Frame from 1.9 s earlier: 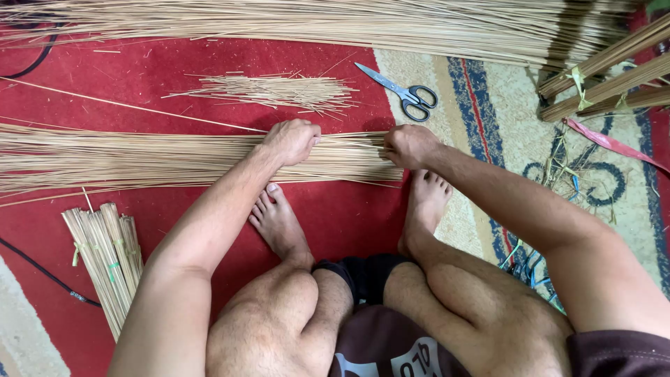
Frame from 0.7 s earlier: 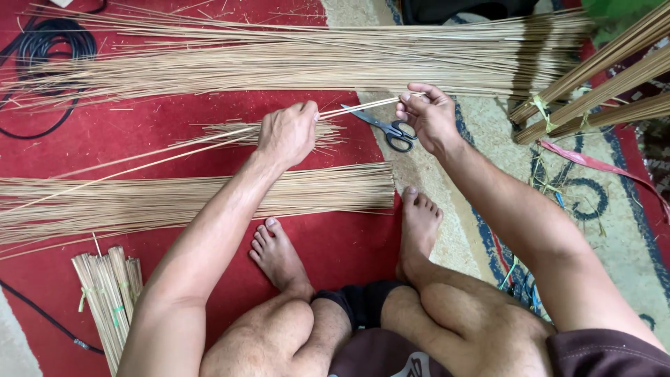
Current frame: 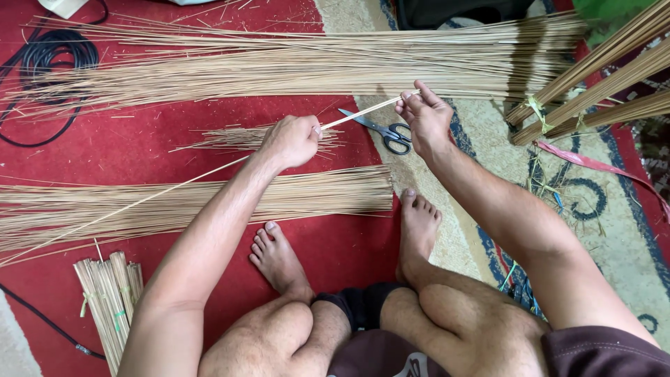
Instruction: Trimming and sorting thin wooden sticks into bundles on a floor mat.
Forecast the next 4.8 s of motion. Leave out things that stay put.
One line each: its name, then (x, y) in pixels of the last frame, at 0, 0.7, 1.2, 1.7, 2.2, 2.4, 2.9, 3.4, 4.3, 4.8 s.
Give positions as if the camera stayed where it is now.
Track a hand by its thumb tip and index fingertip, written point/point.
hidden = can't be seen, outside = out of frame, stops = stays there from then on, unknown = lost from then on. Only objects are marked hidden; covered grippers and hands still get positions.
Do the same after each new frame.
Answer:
pair of thin wooden sticks: (220, 169) (195, 147) (213, 143) (235, 136) (248, 135) (259, 140) (314, 149) (336, 147) (387, 185) (412, 202)
left hand: (313, 136)/(315, 142) (323, 151)/(325, 154) (285, 149)/(289, 147) (326, 153)/(324, 154) (327, 154)/(327, 158) (337, 160)/(336, 161) (300, 154)/(309, 150) (294, 144)/(297, 142) (310, 155)/(313, 155) (301, 139)/(300, 136)
right hand: (407, 92)/(418, 81) (344, 160)/(348, 163) (371, 157)/(372, 161) (360, 160)/(364, 164) (357, 167)/(358, 167) (356, 166)/(359, 171) (371, 167)/(375, 171) (383, 162)/(382, 170) (365, 174)/(363, 178) (367, 170)/(359, 172)

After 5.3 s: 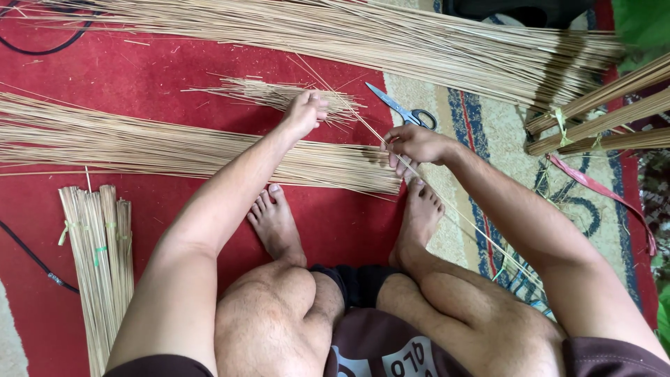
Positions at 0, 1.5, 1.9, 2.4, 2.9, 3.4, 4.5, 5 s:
black-handled scissors: (404, 113) (394, 109) (368, 107) (362, 107) (359, 107) (358, 109) (358, 111) (354, 122)
pair of thin wooden sticks: (429, 190) (377, 201) (378, 203) (377, 207) (377, 207) (376, 207) stops
left hand: (315, 97)/(322, 93) (299, 94)/(309, 90) (303, 97)/(312, 96) (308, 100)/(310, 84) (313, 103)/(321, 91) (314, 105)/(322, 95) (316, 109)/(325, 98) (309, 120)/(319, 112)
right hand: (392, 152)/(384, 154) (403, 134)/(414, 124) (371, 131)/(383, 119) (364, 129)/(377, 124) (358, 123)/(372, 122) (359, 125)/(373, 125) (359, 130)/(372, 131) (352, 138)/(369, 142)

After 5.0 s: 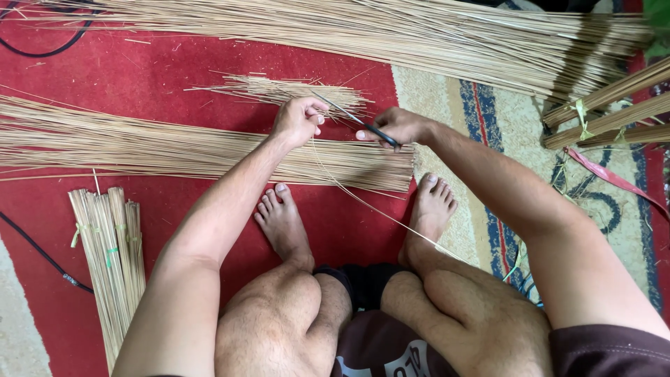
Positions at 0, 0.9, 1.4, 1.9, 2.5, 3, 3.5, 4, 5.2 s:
black-handled scissors: (362, 124) (403, 97) (412, 104) stops
pair of thin wooden sticks: (384, 214) (388, 210) (419, 202) (427, 182) (376, 133) (358, 119) (348, 114) (266, 99) (211, 104)
left hand: (317, 120)/(326, 111) (303, 99)/(304, 94) (266, 69)/(266, 65) (326, 101)/(337, 85) (286, 103)/(285, 100) (341, 121)/(341, 120) (323, 116)/(320, 111) (306, 108)/(302, 106) (333, 120)/(336, 122)
right hand: (360, 139)/(378, 143) (414, 118)/(420, 110) (358, 136)/(353, 150) (362, 130)/(357, 139) (380, 138)/(378, 149) (361, 127)/(359, 132) (377, 124)/(379, 132) (392, 120)/(396, 123) (385, 130)/(385, 132)

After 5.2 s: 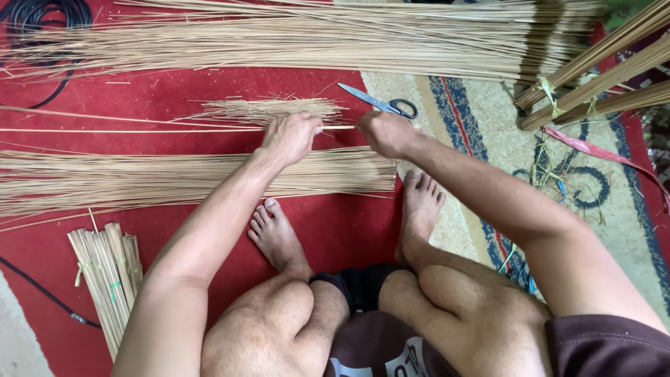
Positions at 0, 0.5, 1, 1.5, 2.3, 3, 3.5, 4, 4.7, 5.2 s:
pair of thin wooden sticks: (194, 128) (199, 146) (204, 155) hidden hidden hidden hidden hidden hidden hidden
left hand: (313, 129)/(316, 131) (300, 143)/(301, 145) (300, 159)/(297, 157) (297, 156)/(301, 151) (292, 157)/(293, 150) stops
right hand: (363, 133)/(365, 135) (396, 143)/(395, 142) (392, 158)/(393, 153) (395, 153)/(397, 149) (409, 144)/(404, 146) (406, 160)/(408, 160) (399, 188)/(409, 185) (400, 197)/(406, 196) (396, 166)/(399, 161) (395, 161)/(398, 156)

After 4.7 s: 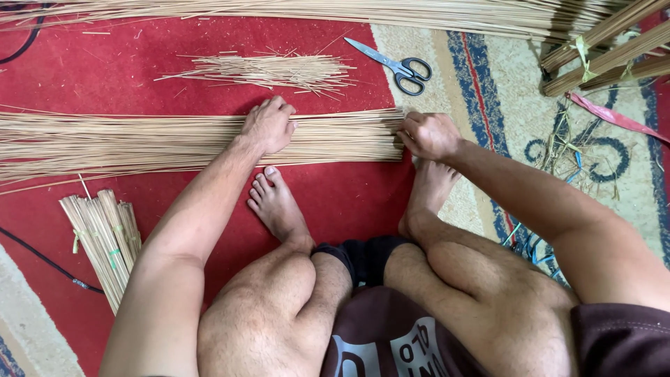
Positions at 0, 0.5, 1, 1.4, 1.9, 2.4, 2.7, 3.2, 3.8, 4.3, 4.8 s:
thin wooden sticks: hidden hidden hidden hidden hidden hidden hidden (188, 65) (212, 75) (218, 66) (193, 76)
left hand: (292, 125)/(291, 115) (291, 126)/(290, 117) (305, 63)/(306, 53) (323, 54)/(316, 43) (299, 51)/(287, 62) (305, 53)/(298, 55) (311, 56)/(311, 41) (313, 74)/(314, 53) (280, 80)/(283, 74) (300, 73)/(301, 70) (314, 83)/(320, 79)
right hand: (402, 135)/(405, 130) (401, 130)/(404, 125) (375, 44)/(386, 32) (359, 21)/(373, 9) (364, 8)/(365, 6) (372, 11)/(374, 15) (374, 19)/(376, 27) (340, 66)/(342, 63) (394, 71)/(397, 71) (383, 74)/(386, 73) (365, 82)/(366, 83)

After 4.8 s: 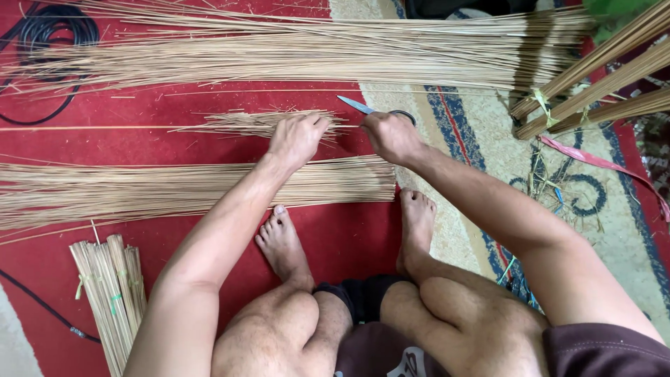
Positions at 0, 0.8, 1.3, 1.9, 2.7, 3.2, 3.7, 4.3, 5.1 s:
thin wooden sticks: (199, 127) (202, 146) (202, 145) (205, 138) (204, 146) (212, 140) (213, 146) (214, 148) (212, 116)
left hand: (315, 130)/(321, 127) (305, 144)/(306, 145) (310, 153)/(309, 155) (310, 152)/(307, 155) (305, 137)/(306, 137) (312, 113)/(315, 118) (318, 113)/(326, 118) (318, 118)/(329, 121) (327, 142)/(331, 144)
right hand: (364, 129)/(365, 130) (387, 138)/(387, 139) (389, 159)/(389, 154) (378, 165)/(382, 161) (388, 129)/(388, 119) (405, 90)/(410, 75) (408, 87)/(415, 73) (408, 88)/(415, 76) (352, 145)/(352, 149)

